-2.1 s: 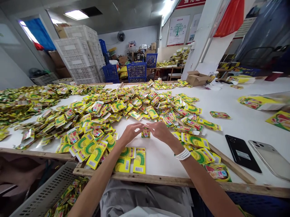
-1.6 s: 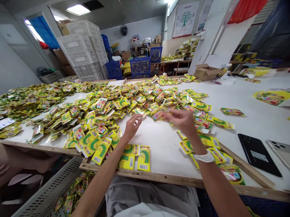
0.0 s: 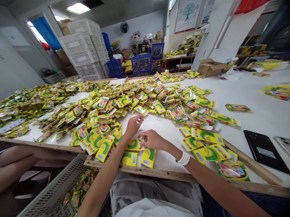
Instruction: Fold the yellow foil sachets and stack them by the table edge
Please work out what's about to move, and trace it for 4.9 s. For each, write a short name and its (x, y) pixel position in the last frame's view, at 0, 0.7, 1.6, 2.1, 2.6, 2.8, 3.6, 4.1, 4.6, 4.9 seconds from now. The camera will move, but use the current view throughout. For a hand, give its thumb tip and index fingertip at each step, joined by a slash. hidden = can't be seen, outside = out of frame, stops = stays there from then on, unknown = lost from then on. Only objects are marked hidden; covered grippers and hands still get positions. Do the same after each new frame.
yellow foil sachet: (148, 156) (151, 138) (149, 124) (152, 125) (153, 125) (154, 126) (152, 126) (153, 127) stops
left hand: (141, 120)/(144, 119) (150, 123)/(150, 123) (149, 120)/(144, 113) (150, 122)/(146, 119) (151, 124)/(149, 121) (152, 125)/(151, 124) (151, 123)/(148, 120) (151, 121)/(150, 120) (151, 124)/(148, 123) (152, 126)/(149, 125)
right hand: (140, 145)/(137, 139) (155, 134)/(146, 131) (149, 121)/(147, 117) (151, 121)/(148, 117) (154, 118)/(151, 108) (154, 115)/(152, 112) (152, 120)/(149, 119) (153, 121)/(151, 120) (153, 123)/(150, 124) (157, 124)/(155, 127)

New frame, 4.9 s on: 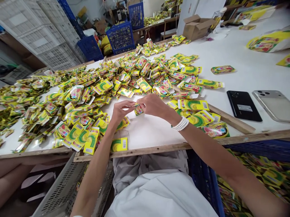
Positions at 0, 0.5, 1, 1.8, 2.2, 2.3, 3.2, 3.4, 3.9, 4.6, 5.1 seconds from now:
yellow foil sachet: (139, 110) (139, 110) (138, 109) (138, 109) (138, 109) (138, 109) (138, 109) (138, 109) (138, 109) (138, 110) (155, 70)
left hand: (137, 108)/(135, 107) (137, 108)/(135, 107) (136, 106)/(135, 106) (136, 107)/(133, 105) (136, 107)/(134, 105) (136, 107)/(134, 105) (135, 105)/(133, 106) (135, 105)/(133, 106) (134, 105)/(132, 106) (133, 107)/(133, 108) (124, 98)/(127, 98)
right hand: (143, 104)/(142, 108) (139, 105)/(136, 107) (138, 105)/(133, 105) stops

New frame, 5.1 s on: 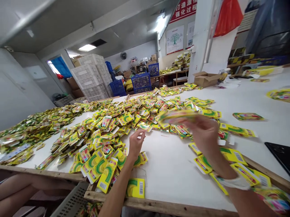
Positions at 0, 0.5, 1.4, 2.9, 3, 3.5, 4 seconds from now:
yellow foil sachet: (140, 159) (140, 159) (152, 146) (155, 146) (156, 146) (157, 144) (158, 144)
left hand: (145, 133)/(148, 133) (148, 151)/(148, 145) (152, 146)/(153, 132) unknown

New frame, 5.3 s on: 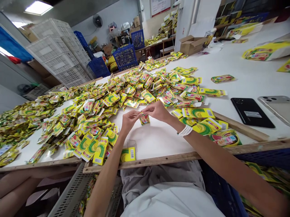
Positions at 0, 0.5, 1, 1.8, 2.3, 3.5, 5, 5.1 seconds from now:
yellow foil sachet: (145, 119) (145, 118) (173, 52) hidden hidden hidden hidden hidden
yellow foil sachet: hidden hidden hidden (168, 95) (143, 109) (142, 112) (145, 116) (146, 116)
left hand: (142, 114)/(141, 115) (144, 116)/(142, 117) (135, 109)/(134, 108) (134, 113)/(135, 112) (140, 112)/(138, 111) (141, 112)/(136, 107) (144, 113)/(143, 109) (145, 113)/(143, 110)
right hand: (143, 113)/(141, 113) (144, 115)/(144, 117) (165, 86)/(161, 78) (161, 102)/(161, 98) (136, 110)/(141, 108) (141, 109)/(141, 103) (142, 108)/(143, 108) (143, 108)/(143, 107)

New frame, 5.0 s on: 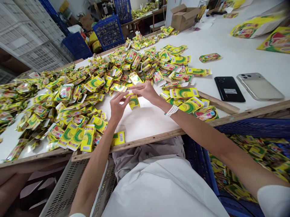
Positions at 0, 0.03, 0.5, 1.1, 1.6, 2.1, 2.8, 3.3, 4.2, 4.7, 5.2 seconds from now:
yellow foil sachet: hidden hidden hidden hidden hidden hidden hidden hidden hidden (149, 83) (140, 95)
yellow foil sachet: (135, 79) (135, 79) (135, 79) (135, 79) (135, 79) (135, 79) (135, 79) (135, 79) (135, 79) (135, 79) (133, 87)
left hand: (132, 96)/(131, 93) (132, 96)/(131, 93) (133, 96)/(132, 97) (131, 96)/(132, 98) (132, 96)/(130, 97) (133, 96)/(130, 98) (131, 93)/(128, 96) (130, 94)/(129, 97) (124, 99)/(124, 94) (126, 100)/(127, 95) (127, 101)/(128, 98)
right hand: (129, 91)/(130, 91) (130, 91)/(130, 90) (131, 95)/(131, 95) (129, 95)/(132, 95) (129, 96)/(133, 94) (131, 95)/(133, 94) (130, 93)/(130, 97) (134, 100)/(134, 98) (151, 90)/(148, 86) (146, 90)/(146, 83) (145, 98)/(139, 97)

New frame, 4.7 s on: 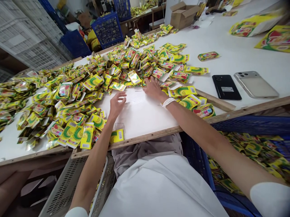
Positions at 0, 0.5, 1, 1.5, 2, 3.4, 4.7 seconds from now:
yellow foil sachet: (147, 81) (139, 93) (132, 99) (133, 95) (128, 95) (133, 99) hidden
yellow foil sachet: hidden (132, 98) (126, 99) (123, 101) hidden hidden (124, 101)
yellow foil sachet: (134, 77) (131, 85) (122, 86) stops
left hand: (125, 98)/(126, 93) (126, 99)/(127, 96) (125, 97)/(117, 92) (119, 99)/(119, 94) (129, 95)/(121, 90) (129, 94)/(129, 93) (123, 98)/(122, 91)
right hand: (145, 88)/(145, 81) (144, 96)/(138, 96) (130, 97)/(130, 91) (135, 96)/(134, 87) (130, 97)/(129, 87) (129, 92)/(131, 91) (150, 68)/(150, 49)

